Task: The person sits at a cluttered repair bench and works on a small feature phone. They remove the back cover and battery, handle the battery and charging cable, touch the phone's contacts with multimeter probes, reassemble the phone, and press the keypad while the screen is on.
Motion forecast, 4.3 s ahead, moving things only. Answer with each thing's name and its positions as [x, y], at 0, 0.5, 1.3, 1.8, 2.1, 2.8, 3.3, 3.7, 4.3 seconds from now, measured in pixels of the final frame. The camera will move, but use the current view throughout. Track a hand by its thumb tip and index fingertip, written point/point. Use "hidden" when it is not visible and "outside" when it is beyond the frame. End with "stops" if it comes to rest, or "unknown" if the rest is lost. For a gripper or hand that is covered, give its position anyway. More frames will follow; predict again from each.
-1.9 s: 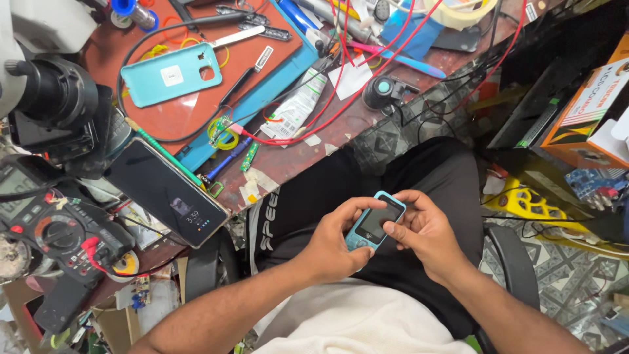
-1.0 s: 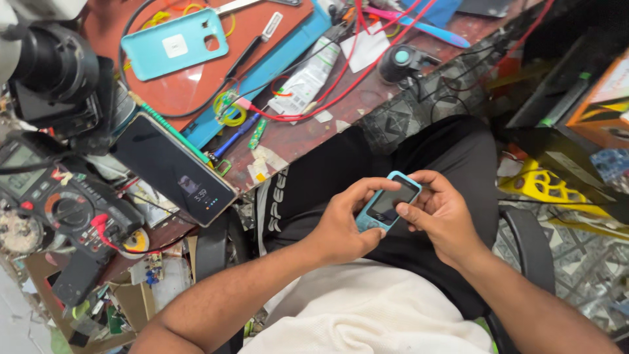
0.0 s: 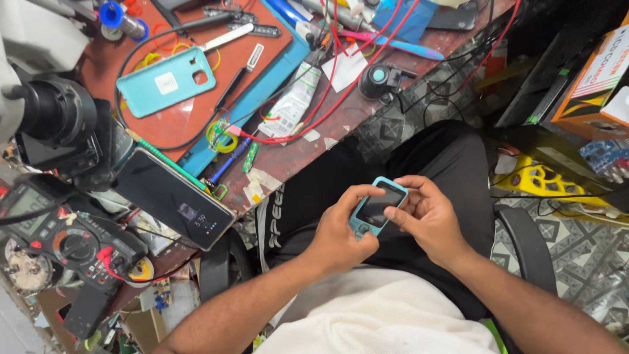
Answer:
light blue feature phone: [377, 208] [365, 202] [361, 201] [363, 204] [363, 200] [365, 210] [363, 224] [368, 226] [404, 233]
left hand: [370, 235]/[379, 196] [360, 231]/[368, 190] [355, 231]/[363, 189] [357, 232]/[364, 191] [356, 227]/[365, 186] [357, 236]/[367, 197] [352, 250]/[363, 212] [355, 256]/[366, 216] [344, 202]/[371, 184]
right hand: [390, 213]/[394, 186] [375, 205]/[379, 180] [371, 203]/[376, 177] [370, 207]/[376, 180] [369, 203]/[374, 175] [374, 213]/[380, 187] [371, 226]/[378, 199] [379, 228]/[385, 202] [414, 228]/[401, 207]

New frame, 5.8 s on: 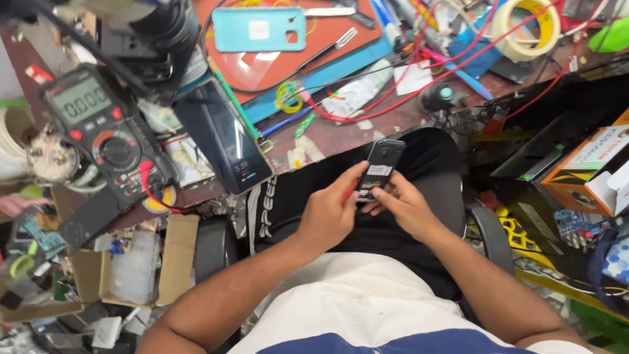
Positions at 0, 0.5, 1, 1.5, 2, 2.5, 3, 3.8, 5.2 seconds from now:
light blue feature phone: [379, 170] [432, 168] [435, 173] [435, 169] [392, 171] [309, 144] [253, 139] [243, 126] [247, 131]
red phone battery: [350, 191] [325, 142] [289, 31] [299, 11] stops
left hand: [355, 192]/[362, 161] [393, 141]/[392, 132] [389, 2]/outside [396, 68]/[408, 29] [403, 187]/[396, 176] [314, 154]/[322, 154] [239, 131]/[282, 141] [212, 110]/[255, 117] [239, 120]/[274, 123]
right hand: [370, 187]/[363, 172] [433, 187]/[420, 174] [436, 193]/[421, 180] [430, 179]/[415, 172] [378, 181]/[366, 171] [284, 162]/[281, 161] [244, 150]/[240, 154] [258, 147]/[260, 146] [248, 144]/[245, 150]

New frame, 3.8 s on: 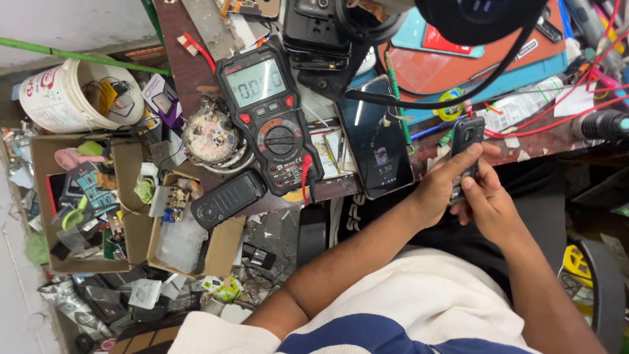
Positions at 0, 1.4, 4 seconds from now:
light blue feature phone: [465, 157] [473, 164] [487, 186]
left hand: [471, 145]/[497, 154] [488, 157]/[495, 158] [463, 158]/[523, 165]

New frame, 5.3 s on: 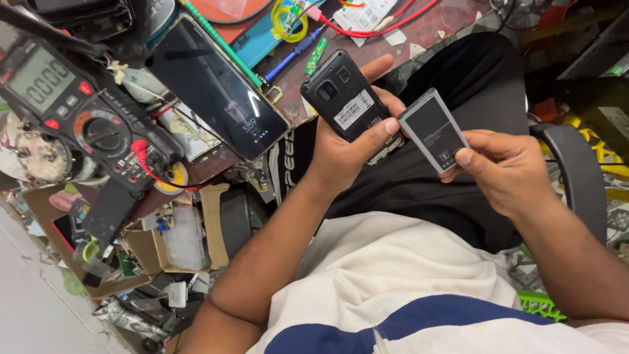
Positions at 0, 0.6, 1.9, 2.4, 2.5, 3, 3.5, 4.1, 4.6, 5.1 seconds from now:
light blue feature phone: [351, 106] [371, 98] [427, 115] [405, 157] [401, 163] [390, 161] [383, 157] [383, 159] [385, 160] [376, 157]
black and silver phone battery: [433, 133] [438, 131] [491, 127] [440, 172] [427, 176] [405, 165] [403, 154] [398, 155] stops
left hand: [394, 126]/[382, 67] [414, 123]/[407, 63] [403, 100]/[437, 107] [389, 75]/[425, 146] [389, 76]/[422, 156] [380, 75]/[401, 159] [387, 69]/[389, 147] [387, 70]/[398, 141] [377, 80]/[399, 121] [375, 78]/[387, 144]
right hand: [462, 153]/[448, 140] [459, 142]/[444, 136] [518, 119]/[509, 113] [458, 192]/[458, 191] [443, 197]/[442, 195] [430, 179]/[417, 178] [427, 168]/[407, 166] [416, 167]/[403, 165] stops

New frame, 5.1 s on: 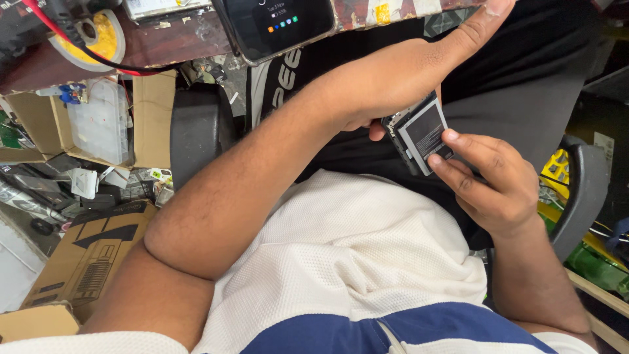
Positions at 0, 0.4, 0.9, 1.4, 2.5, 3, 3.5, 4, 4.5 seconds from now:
light blue feature phone: [413, 136] [417, 129] [419, 126] [420, 131] [432, 128] [447, 120] [452, 124] [506, 88] [496, 86]
black and silver phone battery: [427, 136] [433, 131] [434, 128] [431, 130] [442, 134] [454, 128] [456, 130] [513, 97] [502, 96]
left hand: [491, 19]/[423, 119] [490, 4]/[426, 118] outside/[426, 116] [509, 15]/[412, 113] [446, 129]/[450, 125] [463, 120]/[477, 108] [462, 131]/[482, 105] [519, 104]/[525, 43] [504, 82]/[494, 44]
right hand: [440, 160]/[433, 157] [450, 155]/[441, 151] [457, 154]/[446, 151] [449, 151]/[438, 149] [486, 136]/[503, 108] [491, 143]/[486, 101] [488, 150]/[493, 103] [515, 132]/[536, 92] [494, 133]/[521, 101]

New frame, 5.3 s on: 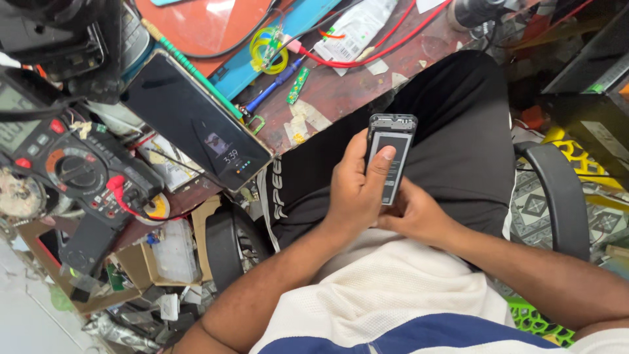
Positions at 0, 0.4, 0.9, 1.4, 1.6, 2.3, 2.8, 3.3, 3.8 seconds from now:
light blue feature phone: [389, 157] [354, 158] [351, 160] [324, 151] [308, 152] [306, 147] [319, 147] [351, 148] [363, 153]
black and silver phone battery: [387, 167] [354, 168] [351, 170] [327, 161] [311, 161] [310, 155] [322, 157] [351, 159] [364, 162]
white charging cable: hidden hidden hidden hidden hidden outside outside [429, 45] [432, 56]
left hand: [386, 150]/[386, 130] [358, 149]/[360, 132] [353, 151]/[353, 130] [323, 143]/[324, 127] [306, 144]/[306, 126] [308, 139]/[305, 117] [324, 143]/[318, 118] [359, 156]/[347, 128] [370, 159]/[359, 134]
right hand: [372, 221]/[370, 184] [388, 179]/[388, 156] [429, 136]/[436, 129] [340, 102]/[341, 86] [320, 106]/[317, 94] outside outside [429, 92]/[439, 24] [444, 96]/[433, 63]

